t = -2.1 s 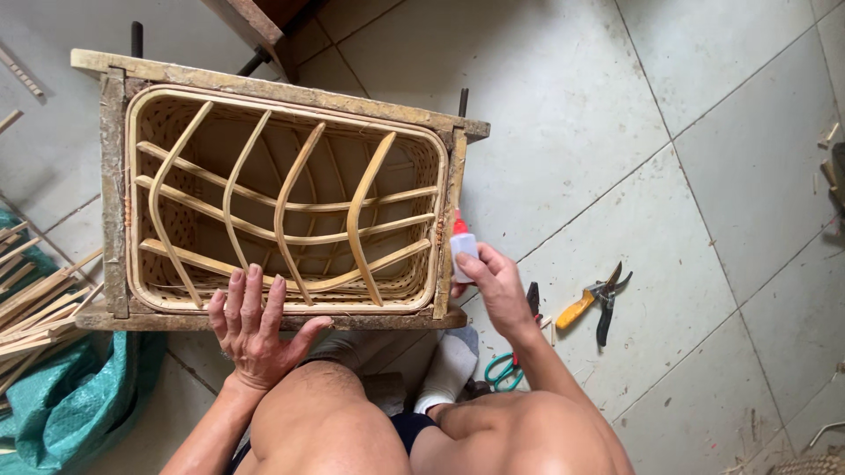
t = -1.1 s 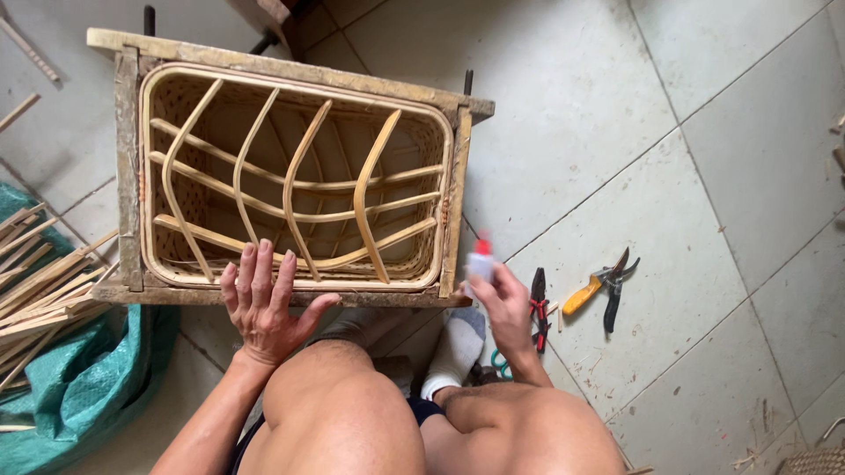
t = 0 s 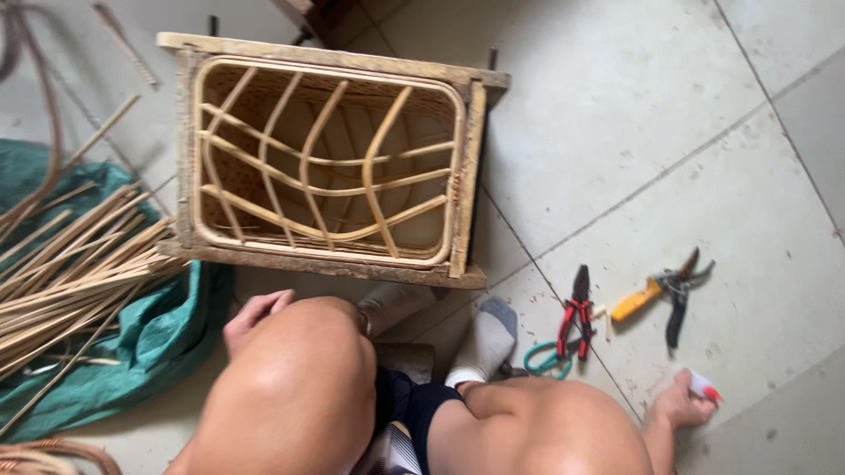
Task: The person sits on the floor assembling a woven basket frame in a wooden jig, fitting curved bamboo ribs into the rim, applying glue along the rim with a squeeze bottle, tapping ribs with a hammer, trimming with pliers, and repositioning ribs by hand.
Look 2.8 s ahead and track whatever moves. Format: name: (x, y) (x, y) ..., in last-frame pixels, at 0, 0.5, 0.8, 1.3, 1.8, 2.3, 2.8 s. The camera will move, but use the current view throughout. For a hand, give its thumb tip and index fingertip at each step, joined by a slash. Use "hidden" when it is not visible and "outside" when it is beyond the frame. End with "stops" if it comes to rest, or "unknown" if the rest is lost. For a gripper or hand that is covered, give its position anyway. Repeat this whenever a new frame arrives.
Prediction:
wooden jig with woven basket: (330, 164) (330, 164) (339, 151) (292, 152) (283, 164) (273, 157) (295, 162)
left hand: (289, 295)/(275, 280) (185, 232)/(148, 225) (160, 200)/(209, 198) (117, 214)/(159, 208) (30, 197)/(102, 219) (163, 229)/(160, 234) (230, 247)/(229, 251)
right hand: (613, 350)/(634, 355) (535, 280)/(547, 266) (491, 244)/(498, 226) (482, 285)/(483, 260) (423, 316)/(432, 302) (419, 302)/(425, 281) (446, 286)/(444, 245)

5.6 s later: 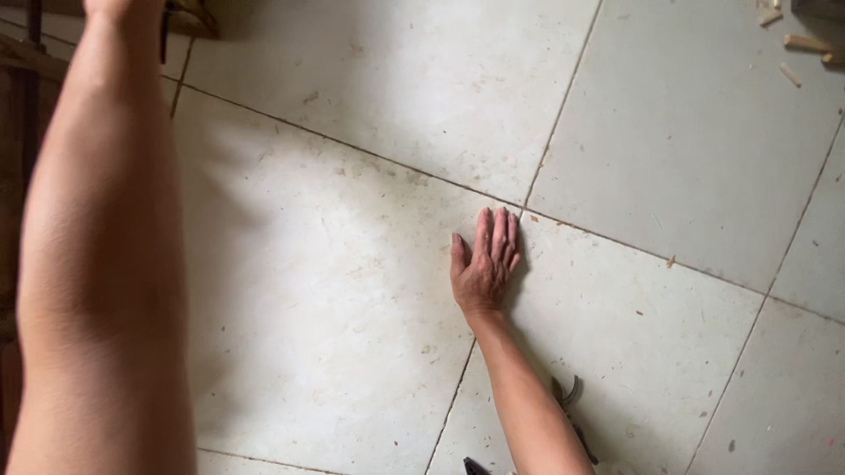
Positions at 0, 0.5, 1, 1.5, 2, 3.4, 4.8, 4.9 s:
wooden jig with woven basket: hidden hidden (381, 305) (358, 372) (371, 469) (396, 386) (392, 404) (389, 404)
red-handled pliers: (475, 467) (475, 467) (475, 467) (520, 467) outside stops
bunch of curved bamboo ribs: hidden hidden (389, 300) (363, 371) (375, 469) (383, 434) outside outside
right hand: (450, 224)/(487, 192) (456, 205)/(485, 176) (510, 427)/(520, 403) (511, 464)/(540, 439) outside/(464, 435) (300, 420)/(335, 412) outside outside

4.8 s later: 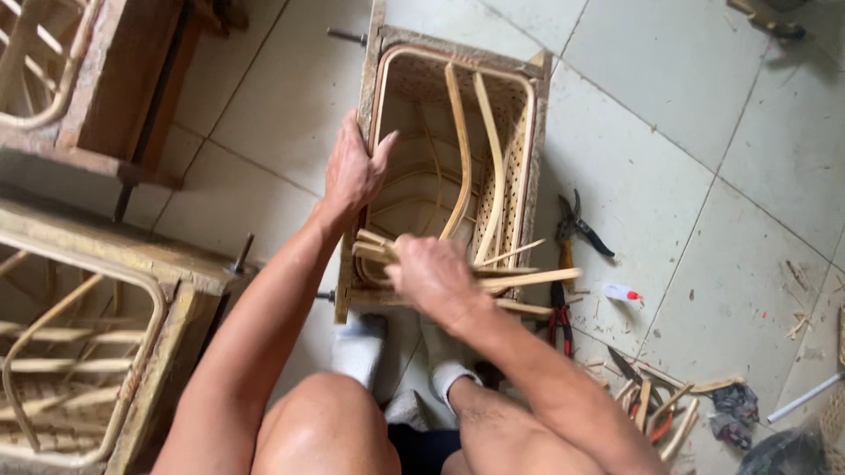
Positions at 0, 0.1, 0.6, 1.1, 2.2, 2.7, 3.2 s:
wooden jig with woven basket: (452, 172) (448, 174) (441, 177) (446, 180) (439, 182) (441, 188) (432, 213)
bunch of curved bamboo ribs: (456, 267) (480, 241) (513, 143) (490, 189) (473, 166) (672, 216) (595, 461)
left hand: (399, 127)/(352, 94) (400, 129)/(354, 97) (382, 146)/(345, 108) (375, 157)/(343, 117) (377, 154)/(344, 112) (385, 154)/(344, 105) (387, 326)/(389, 285)
right hand: (394, 255)/(409, 251) (419, 235)/(435, 233) (476, 119)/(484, 118) (463, 163)/(462, 156) (449, 128)/(452, 130) (634, 181)/(641, 177) (575, 421)/(584, 435)

